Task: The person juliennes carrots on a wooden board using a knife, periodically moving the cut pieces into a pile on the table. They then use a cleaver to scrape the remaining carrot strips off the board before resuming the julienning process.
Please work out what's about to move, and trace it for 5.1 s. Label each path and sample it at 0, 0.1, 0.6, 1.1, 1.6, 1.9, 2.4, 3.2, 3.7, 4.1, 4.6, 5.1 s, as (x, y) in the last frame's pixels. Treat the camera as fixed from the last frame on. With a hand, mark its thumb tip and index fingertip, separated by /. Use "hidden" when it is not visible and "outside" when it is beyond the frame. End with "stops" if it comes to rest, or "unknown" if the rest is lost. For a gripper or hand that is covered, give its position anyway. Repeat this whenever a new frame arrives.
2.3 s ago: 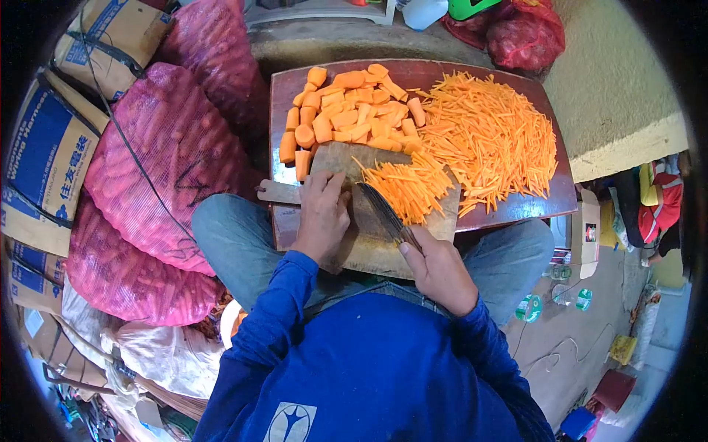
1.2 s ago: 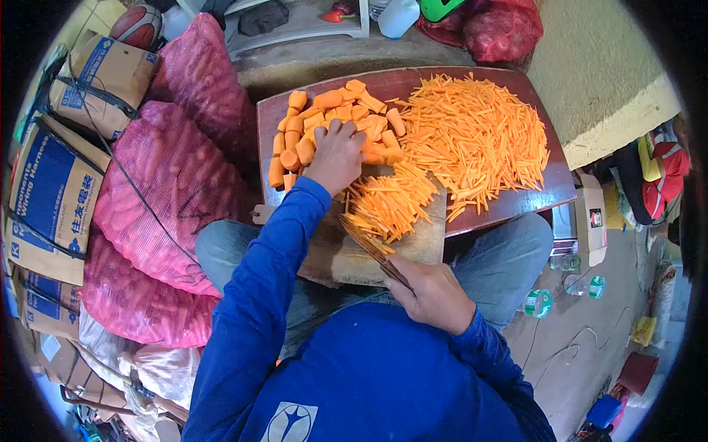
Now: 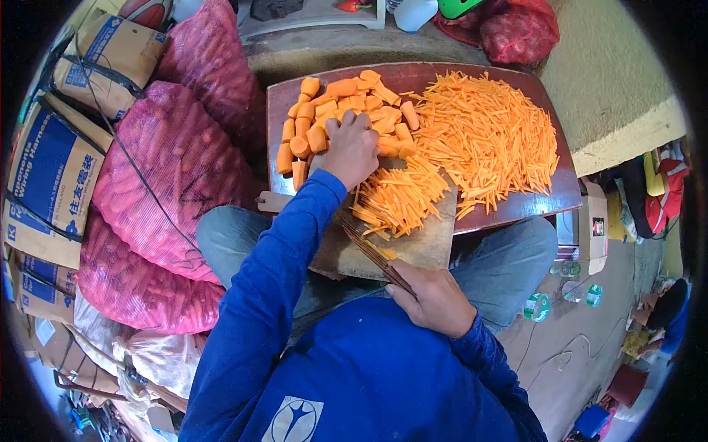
cleaver with wooden handle: (371, 252) (370, 251) (383, 266) (387, 216) (380, 238) (379, 232) (379, 226) (378, 250) (366, 251) (363, 245) (353, 239) (348, 240)
peeled carrot slab: hidden hidden (330, 184) (342, 218) (348, 220) hidden hidden (353, 231) stops
left hand: (371, 148)/(371, 146) (370, 146)/(371, 145) (323, 186)/(319, 179) (340, 236)/(335, 221) (347, 241)/(345, 221) (365, 231)/(360, 219) (363, 227)/(358, 212) (350, 247)/(346, 227) (346, 253)/(351, 231) stops
right hand: (390, 293)/(393, 267) (389, 292)/(392, 266) (391, 295)/(391, 273) (404, 256)/(405, 230) (389, 264)/(389, 248) (387, 256)/(388, 233) (393, 262)/(393, 237) (394, 280)/(393, 268) (381, 292)/(385, 268) (374, 277)/(380, 258) (367, 268)/(368, 248) (360, 270)/(368, 256)

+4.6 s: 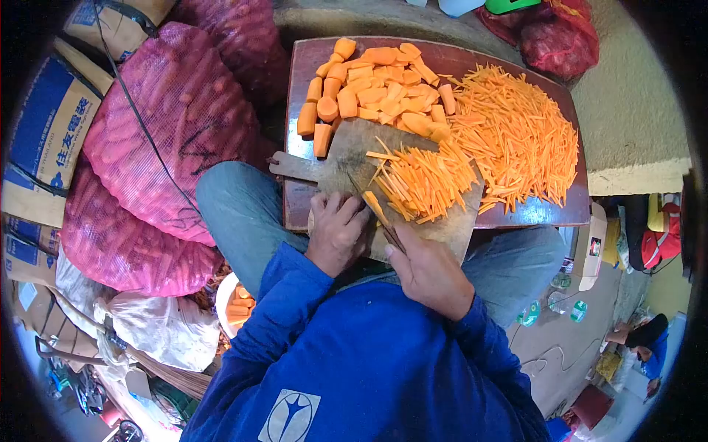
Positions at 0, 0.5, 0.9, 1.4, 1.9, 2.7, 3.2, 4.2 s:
cleaver with wooden handle: (378, 219) (374, 219) (372, 222) (391, 220) (380, 224) (385, 219) (393, 221) (412, 232)
left hand: (366, 229)/(372, 210) (363, 227)/(370, 209) (360, 229)/(367, 210) (364, 221)/(364, 210) (363, 222)/(365, 210) (362, 218)/(361, 203) (364, 210)/(362, 202) (377, 156)/(379, 148)
right hand: (390, 252)/(392, 231) (384, 255)/(392, 240) (384, 258)/(392, 237) (401, 251)/(402, 241) (390, 257)/(396, 240) (393, 253)/(397, 236) (404, 257)/(402, 240) (423, 270)/(425, 249)

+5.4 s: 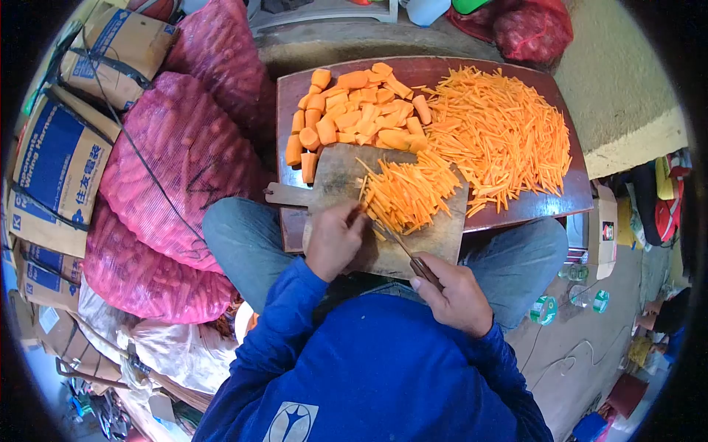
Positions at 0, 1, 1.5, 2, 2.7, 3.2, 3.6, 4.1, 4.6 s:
cleaver with wooden handle: (400, 245) (404, 253) (401, 254) (389, 245) (397, 239) (398, 239) (380, 245) (368, 230) (369, 240)
peeled carrot chunk: hidden hidden hidden (345, 206) (351, 190) (349, 216) (363, 225) (368, 229) (364, 231)
left hand: (363, 216)/(361, 208) (346, 126)/(349, 117) (337, 128)/(342, 125) (342, 241)/(353, 220) (342, 213)/(347, 189) (350, 225)/(349, 206) (361, 250)/(364, 228) stops
right hand: (416, 283)/(415, 260) (410, 291)/(413, 264) (407, 284)/(407, 259) (402, 279)/(403, 262) (409, 270)/(409, 255) (411, 274)/(411, 261) (390, 278)/(393, 255) (382, 265)/(388, 247) (379, 275)/(387, 257)

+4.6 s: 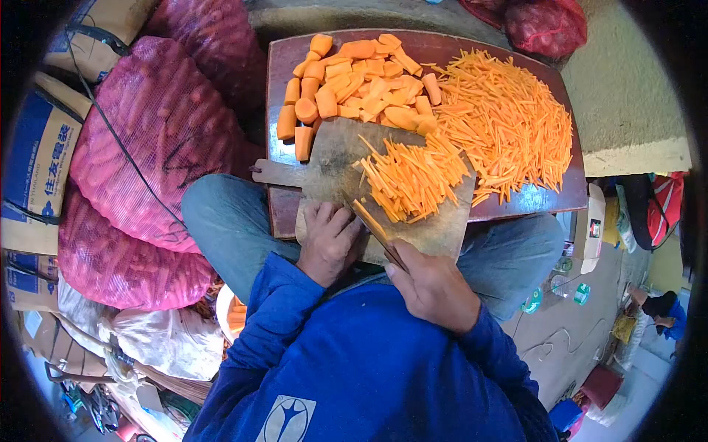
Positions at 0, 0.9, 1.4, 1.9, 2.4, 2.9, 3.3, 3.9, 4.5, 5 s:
cleaver with wooden handle: (376, 231) (363, 222) (363, 229) (357, 223) (360, 228) (390, 230) (386, 223) (399, 222) (386, 229) (405, 234)
left hand: (358, 237)/(365, 216) (354, 238)/(361, 217) (352, 242)/(359, 218) (353, 240)/(359, 219) (350, 244)/(357, 219) (356, 227)/(357, 217) (347, 219)/(348, 214) (350, 221)/(351, 213) (356, 221)/(353, 211) (348, 217)/(342, 191)
right hand: (388, 271)/(396, 250) (375, 258)/(383, 238) (377, 268)/(387, 250) (368, 258)/(377, 242) (372, 264)/(381, 246) (401, 267)/(403, 246) (400, 257)/(400, 239) (408, 257)/(410, 231) (395, 274)/(400, 236) (420, 281)/(423, 243)

